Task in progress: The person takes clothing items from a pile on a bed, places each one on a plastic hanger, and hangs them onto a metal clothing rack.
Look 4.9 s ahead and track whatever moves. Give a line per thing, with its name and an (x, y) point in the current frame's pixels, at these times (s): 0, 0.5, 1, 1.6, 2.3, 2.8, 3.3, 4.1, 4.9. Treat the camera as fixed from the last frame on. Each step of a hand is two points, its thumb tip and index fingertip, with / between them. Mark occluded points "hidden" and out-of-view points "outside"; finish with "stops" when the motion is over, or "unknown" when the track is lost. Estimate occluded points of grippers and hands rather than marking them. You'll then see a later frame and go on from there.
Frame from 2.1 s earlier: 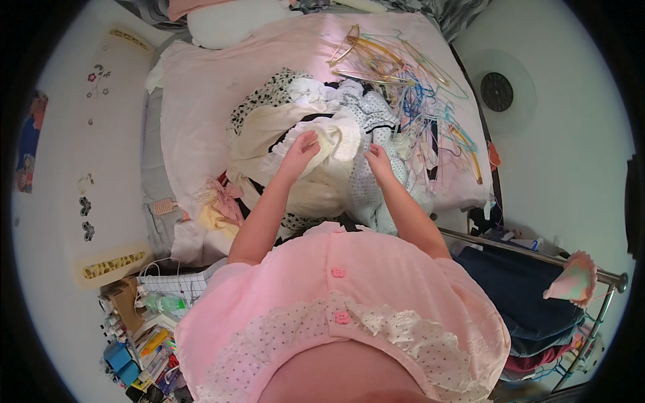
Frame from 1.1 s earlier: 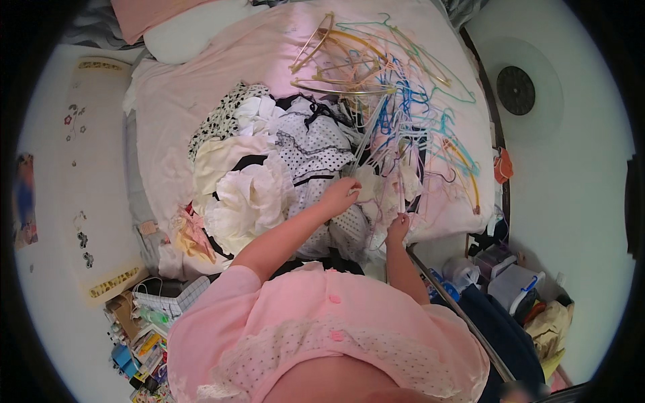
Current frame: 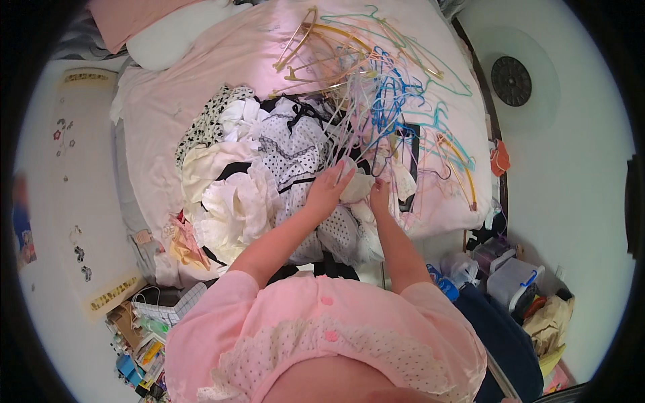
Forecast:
dark blue hanger: (388, 153) (388, 153) (391, 144) (396, 173) (383, 173) (256, 195) (208, 239) (285, 222) (274, 157)
bunch of pale pink and white hangers: (353, 126) (349, 121) (346, 120) (352, 128) (335, 137) stops
left hand: (340, 187)/(348, 167) (337, 194)/(351, 174) (340, 198)/(354, 176) (342, 195)/(353, 172) (328, 217)/(333, 209) (245, 240)/(247, 232) (197, 237)/(185, 226) (222, 213)/(203, 199) (199, 202)/(200, 190)
right hand: (372, 184)/(377, 177) (367, 174)/(379, 168) (393, 155)/(393, 158) (388, 202)/(386, 196) (364, 214)/(360, 208) (273, 239)/(273, 235) (262, 267)/(258, 263) (291, 216)/(293, 210) (270, 216)/(266, 185)

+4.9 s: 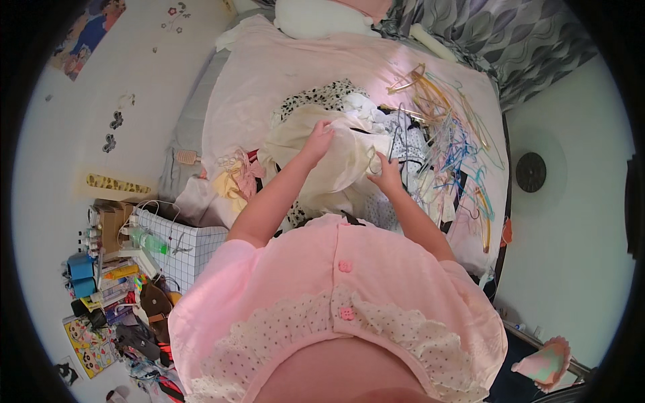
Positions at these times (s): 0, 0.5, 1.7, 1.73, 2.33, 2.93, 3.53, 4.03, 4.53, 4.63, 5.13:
dark blue hanger: (396, 136) (402, 160) (414, 169) (413, 167) (399, 176) (388, 173) (417, 178) (403, 168) (364, 163) (359, 159) (365, 149)
left hand: (332, 132)/(333, 126) (344, 184)/(344, 172) (315, 130)/(312, 128) (316, 128)/(314, 126) (319, 127)/(315, 123) (307, 133)/(304, 129) (292, 135)/(288, 131) (298, 127)/(295, 123) (326, 138)/(324, 131) (329, 143)/(328, 135) (315, 139)/(314, 133)
right hand: (370, 177)/(381, 152) (381, 176)/(382, 164) (425, 155)/(420, 156) (423, 155)/(418, 156) (408, 170)/(405, 171) (403, 166)/(399, 168) (425, 169)/(424, 171) (410, 153)/(409, 156) (362, 147)/(358, 150) (365, 139)/(359, 141) (376, 135)/(368, 137)

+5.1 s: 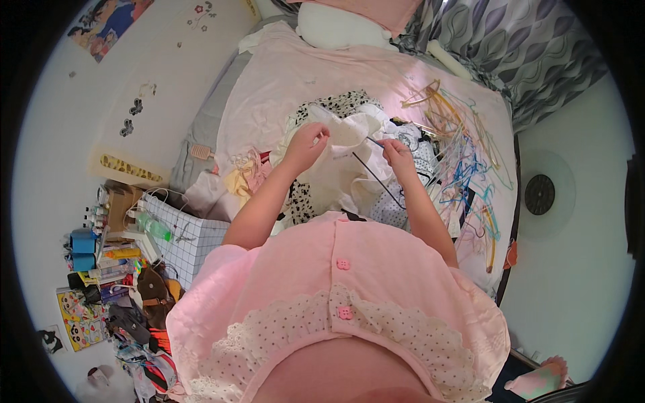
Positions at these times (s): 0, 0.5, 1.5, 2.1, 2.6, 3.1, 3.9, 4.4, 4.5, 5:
dark blue hanger: (373, 156) (365, 142) (317, 155) (350, 127) (362, 136) (364, 136) (381, 136) (406, 144) (408, 147) (406, 153)
cream dress with round collar: (341, 166) (344, 171) (332, 182) (352, 171) (350, 173) (353, 174) (346, 169) (364, 175) (365, 173) (365, 167)
left hand: (326, 142)/(325, 136) (338, 135)/(337, 130) (284, 156)/(280, 156) (315, 137)/(313, 135) (326, 140)/(324, 133) (326, 138)/(325, 131) (332, 131)/(331, 117) (337, 161)/(337, 156) (337, 168)/(336, 162) (345, 200)/(343, 194)
right hand: (385, 143)/(377, 144) (380, 131)/(385, 124) (407, 154)/(404, 148) (394, 165)/(397, 162) (410, 139)/(415, 135) (411, 145)/(413, 138) (408, 156)/(410, 155) (417, 166)/(419, 165) (420, 170)/(421, 168) (364, 189)/(364, 177)

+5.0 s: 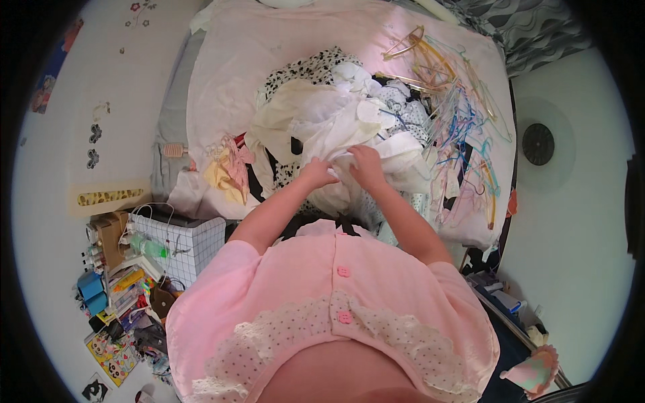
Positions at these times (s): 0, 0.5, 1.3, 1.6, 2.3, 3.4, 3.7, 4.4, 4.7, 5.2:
cream dress with round collar: (351, 139) (348, 146) (356, 147) (359, 146) stops
left hand: (334, 178)/(331, 170) (332, 179)/(330, 175) (358, 180)/(354, 174) (354, 178)/(350, 175) (357, 179)/(354, 173) (359, 176)/(356, 173) (355, 172)/(354, 171) (352, 174)/(353, 173) (350, 169)/(351, 167) (351, 160)/(352, 158)
right hand: (353, 164)/(351, 152) (348, 183)/(341, 173) (357, 173)/(360, 166) (356, 183)/(358, 176) (358, 184)/(359, 179) (358, 175)/(356, 177) (358, 173)/(357, 176) (355, 176)/(361, 178) (356, 179)/(364, 180) (360, 167)/(367, 167)

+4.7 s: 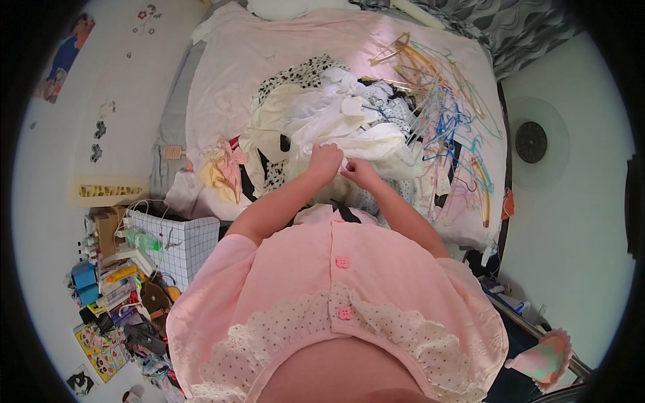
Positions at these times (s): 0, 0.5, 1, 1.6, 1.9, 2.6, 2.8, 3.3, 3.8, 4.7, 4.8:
cream dress with round collar: (348, 137) (346, 139) (344, 144) (345, 138) (348, 142) (346, 142) (340, 151) (335, 136) (342, 136) (345, 144) (341, 140)
left hand: (334, 162)/(336, 160) (334, 152)/(335, 150) (320, 139)/(320, 139) (331, 139)/(331, 140) (333, 137)/(334, 137) (338, 136)/(339, 135) (344, 141)/(343, 139) (343, 148)/(336, 144) (340, 155)/(331, 153) (329, 153)/(323, 149) (322, 152)/(317, 149)
right hand: (341, 173)/(350, 174) (343, 159)/(351, 160) (343, 175)/(354, 175) (331, 155)/(341, 159) (336, 170)/(348, 172) (331, 168)/(341, 171) (348, 145)/(353, 143) (349, 139)/(351, 139) (376, 129)/(377, 132) (380, 146)/(382, 152) (381, 137)/(383, 141)

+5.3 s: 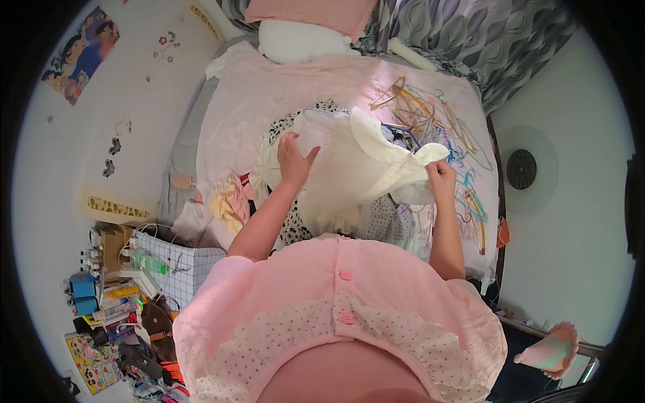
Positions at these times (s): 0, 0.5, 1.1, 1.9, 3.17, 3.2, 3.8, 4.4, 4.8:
dark blue hanger: (400, 139) (407, 143) (373, 151) (321, 167) (310, 134) (312, 134) (317, 125) (220, 116) (181, 85)
cream dress with round collar: (348, 171) (354, 171) (334, 177) (328, 196) (320, 183) (321, 183) (321, 179) (276, 168) (246, 148)
left hand: (317, 147)/(302, 138) (312, 140)/(296, 130) (260, 127)/(266, 130) (295, 153)/(294, 151) (271, 145)/(270, 141) (272, 144)/(270, 141) (277, 137)/(267, 124) (252, 158)/(222, 139) (241, 164)/(216, 144)
right hand: (426, 165)/(426, 166) (435, 175)/(438, 181) (421, 175)/(425, 179) (395, 176)/(392, 157) (422, 183)/(423, 178) (418, 187)/(419, 182) (386, 159)/(389, 157) (320, 136)/(328, 131) (278, 111)/(288, 108)

